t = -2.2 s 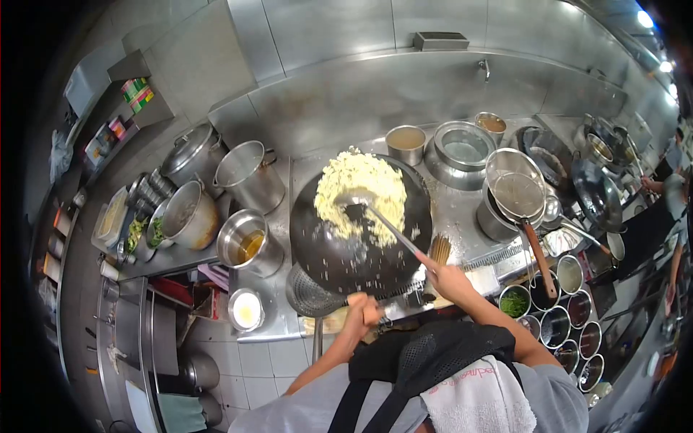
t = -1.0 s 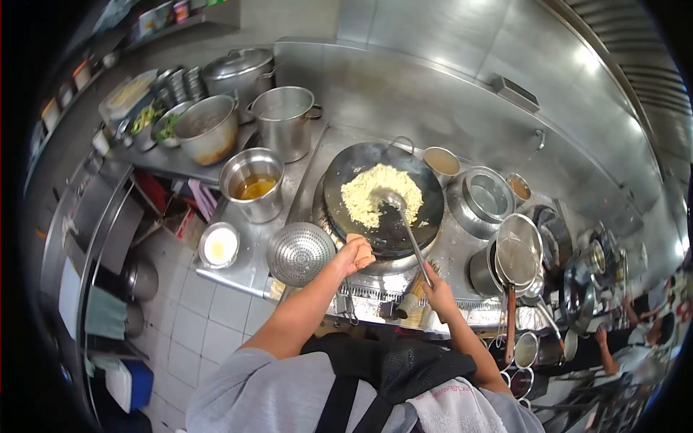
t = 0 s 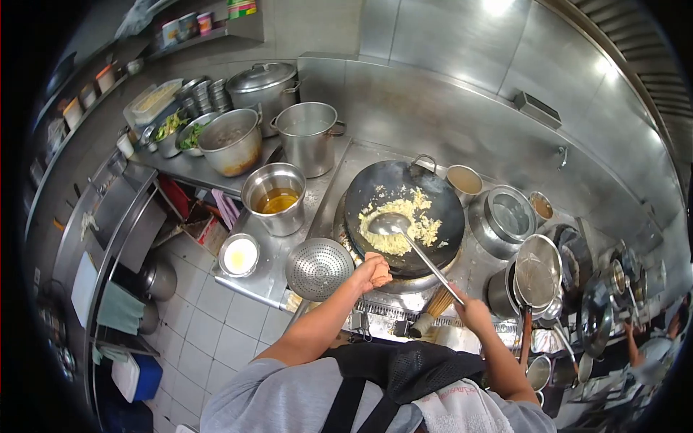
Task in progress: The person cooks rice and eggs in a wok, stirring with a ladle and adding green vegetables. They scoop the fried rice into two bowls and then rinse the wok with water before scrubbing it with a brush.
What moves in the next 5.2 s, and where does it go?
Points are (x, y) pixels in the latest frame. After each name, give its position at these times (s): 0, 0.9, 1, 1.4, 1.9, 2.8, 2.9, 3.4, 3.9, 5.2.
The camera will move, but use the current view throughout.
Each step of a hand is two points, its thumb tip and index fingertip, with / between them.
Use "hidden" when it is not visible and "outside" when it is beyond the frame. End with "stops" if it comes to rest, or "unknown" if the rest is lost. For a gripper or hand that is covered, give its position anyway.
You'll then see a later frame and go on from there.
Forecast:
large black wok: (404, 216) (402, 229) (397, 238) (395, 240) (404, 218) (405, 217) (405, 217) (405, 217) (407, 224) (413, 231)
long steel ladle with wooden grip: (420, 251) (423, 294) (425, 307) (420, 264) (434, 261) (439, 243) (439, 232) (420, 249) (424, 300) (478, 304)
folded orange cloth: (378, 271) (369, 291) (366, 301) (359, 312) (380, 272) (378, 270) (378, 269) (379, 271) (384, 279) (380, 298)
left hand: (384, 255)/(385, 261) (371, 277)/(371, 274) (373, 277)/(372, 277) (370, 295)/(370, 295) (384, 254)/(386, 260) (384, 256)/(385, 260) (385, 256)/(385, 261) (382, 253)/(385, 260) (387, 270)/(379, 275) (390, 287)/(388, 283)
right hand: (453, 303)/(451, 280) (451, 356)/(454, 333) (460, 367)/(460, 345) (440, 330)/(443, 305) (451, 310)/(454, 288) (446, 282)/(449, 265) (446, 275)/(451, 255) (435, 300)/(438, 278) (457, 356)/(455, 332) (471, 335)/(476, 320)

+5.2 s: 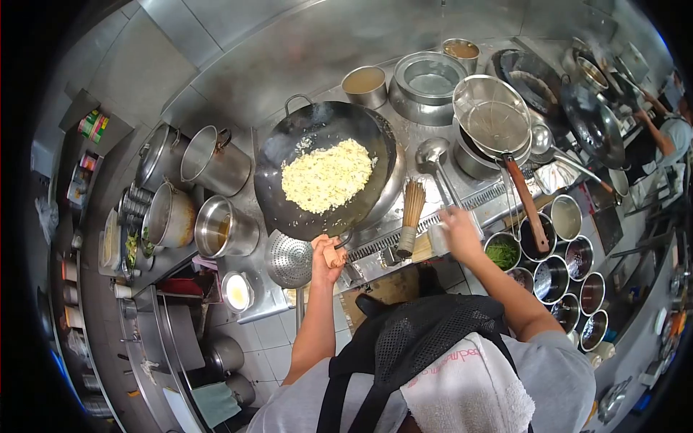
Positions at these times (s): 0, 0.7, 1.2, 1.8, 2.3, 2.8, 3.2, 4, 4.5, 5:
large black wok: (322, 171) (320, 172) (345, 222) (360, 242) stops
long steel ladle with wooden grip: (447, 186) (455, 200) stops
small steel bowl: hidden hidden hidden outside outside outside (260, 383) outside outside outside
folded orange cloth: (330, 252) (317, 257) (343, 305) (412, 408) hidden hidden hidden (322, 386) (460, 421) (420, 406)
left hand: (330, 237)/(329, 234) (317, 244)/(321, 242) (350, 297)/(348, 291) (417, 405)/(431, 400) unknown
right hand: (447, 229)/(440, 210) (411, 283)/(406, 273) (458, 397)/(460, 390) outside outside outside (343, 377)/(338, 369) (494, 427)/(497, 420) outside (600, 395)/(608, 390)

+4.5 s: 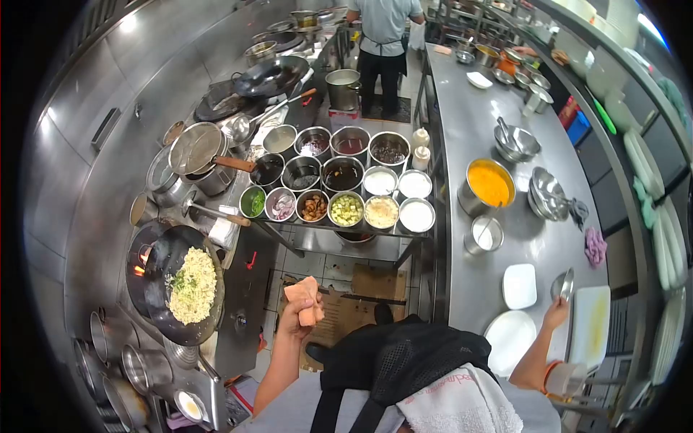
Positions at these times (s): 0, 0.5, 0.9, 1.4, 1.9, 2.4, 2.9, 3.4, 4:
plastic squeeze bottle: (420, 140) (420, 140) (422, 148) (415, 54) (223, 254) (180, 289) (229, 269) (398, 105) (406, 143)
folded orange cloth: (305, 300) (301, 333) (330, 414) (316, 406) (297, 407) (302, 394) (308, 379) (313, 363) (244, 350)
left hand: (309, 301)/(316, 286) (310, 328)/(303, 321) (327, 403)/(321, 406) (315, 398)/(316, 402) (301, 402)/(300, 404) (312, 419)/(317, 419) (311, 404)/(316, 403) (312, 351)/(317, 351) (235, 347)/(234, 346)
right hand: (558, 293)/(562, 291) (441, 148)/(445, 138) (412, 143)/(419, 128) (405, 64)/(416, 42) (229, 257)/(214, 231) (193, 288)/(183, 271) (236, 278)/(232, 255) (395, 116)/(401, 97) (395, 106)/(399, 98)

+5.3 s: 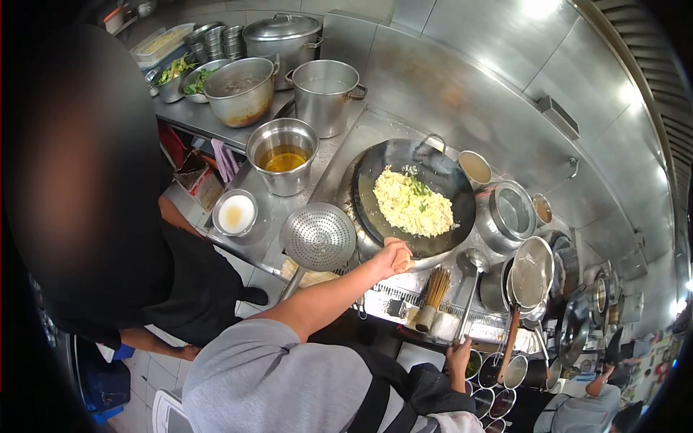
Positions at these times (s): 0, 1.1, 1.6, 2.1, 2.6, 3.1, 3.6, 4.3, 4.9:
large black wok: (415, 198) (416, 196) (420, 207) (416, 211) (413, 210) (408, 213) (415, 198) (408, 218) (413, 211)
long steel ladle with wooden grip: (469, 303) (437, 232) (436, 269) (436, 288) (435, 285) (441, 259) (439, 206) (435, 279) (431, 277)
folded orange cloth: (400, 257) (400, 254) (404, 266) (391, 274) (386, 273) (377, 282) (392, 253) (388, 289) (387, 272)
left hand: (406, 240)/(408, 247) (405, 241)/(406, 244) (407, 260)/(405, 257) (399, 258)/(397, 259) (387, 263)/(386, 262) (385, 267)/(385, 266) (399, 238)/(401, 246) (396, 264)/(395, 267) (393, 259)/(389, 260)
right hand: (455, 344)/(467, 332) (451, 287)/(456, 267) (464, 329)/(464, 308) (467, 345)/(470, 323) (466, 350)/(468, 328) (461, 325)/(467, 303) (443, 266)/(452, 244) (462, 342)/(465, 321) (455, 346)/(459, 324)

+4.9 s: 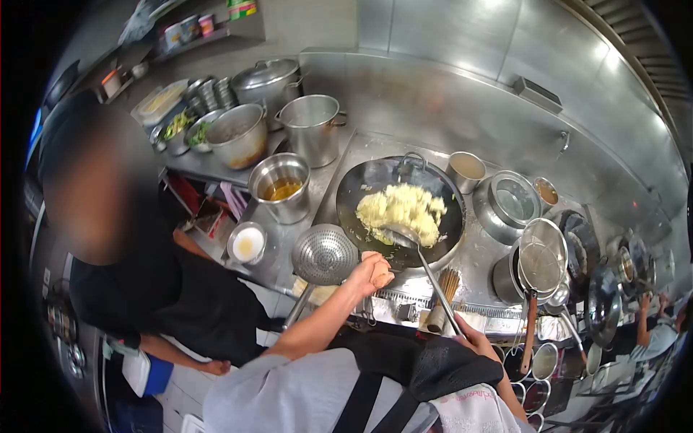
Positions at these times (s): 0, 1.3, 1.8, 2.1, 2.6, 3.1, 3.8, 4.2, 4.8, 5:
large black wok: (401, 214) (385, 228) (392, 217) (401, 199) (400, 198) (403, 200) (411, 209) (406, 215) (406, 211) (401, 215)
long steel ladle with wooden grip: (431, 275) (430, 250) (434, 245) (431, 246) (423, 226) (406, 219) (435, 265) (435, 275) (437, 274) (425, 246)
folded orange cloth: (380, 272) (363, 304) (373, 288) (385, 255) (386, 255) (387, 255) (392, 267) (380, 274) (385, 268) (376, 289)
left hand: (383, 259)/(380, 260) (370, 285)/(372, 287) (377, 272)/(381, 276) (391, 239)/(392, 246) (390, 240)/(393, 247) (391, 243)/(393, 247) (396, 255)/(394, 256) (384, 259)/(382, 257) (387, 256)/(384, 259) (382, 271)/(383, 272)
right hand: (456, 335)/(458, 313) (456, 312)/(455, 289) (457, 306)/(459, 286) (460, 299)/(460, 277) (438, 269)/(445, 253) (436, 265)/(433, 241) (461, 314)/(461, 292) (460, 334)/(460, 312) (466, 327)/(464, 303) (445, 299)/(448, 277)

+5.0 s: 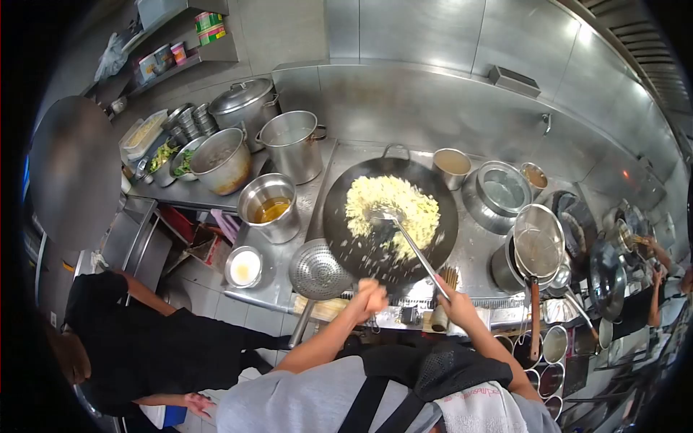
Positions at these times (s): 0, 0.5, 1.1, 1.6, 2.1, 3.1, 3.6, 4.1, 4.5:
large black wok: (390, 222) (388, 207) (389, 205) (390, 204) (396, 213) (396, 213) (401, 202) (384, 219) (382, 217)
long steel ladle with wooden grip: (417, 249) (425, 244) (434, 211) (427, 247) (429, 267) (423, 253) (452, 261) (430, 269) (412, 277)
folded orange cloth: (375, 298) (377, 261) (378, 261) (378, 261) (384, 272) (376, 274) (363, 279) (370, 290) (360, 294)
left hand: (378, 279)/(379, 280) (379, 242)/(381, 252) (382, 249)/(382, 251) (381, 248)/(383, 251) (386, 262)/(385, 260) (379, 260)/(379, 261) (369, 268)/(364, 263) (376, 276)/(376, 279) (369, 284)/(373, 283)
right hand: (444, 299)/(443, 277) (452, 289)/(448, 270) (442, 247)/(445, 230) (459, 283)/(453, 262) (461, 313)/(458, 293) (446, 308)/(448, 283) (470, 283)/(464, 279) (453, 294)/(449, 300) (428, 309)/(421, 304)

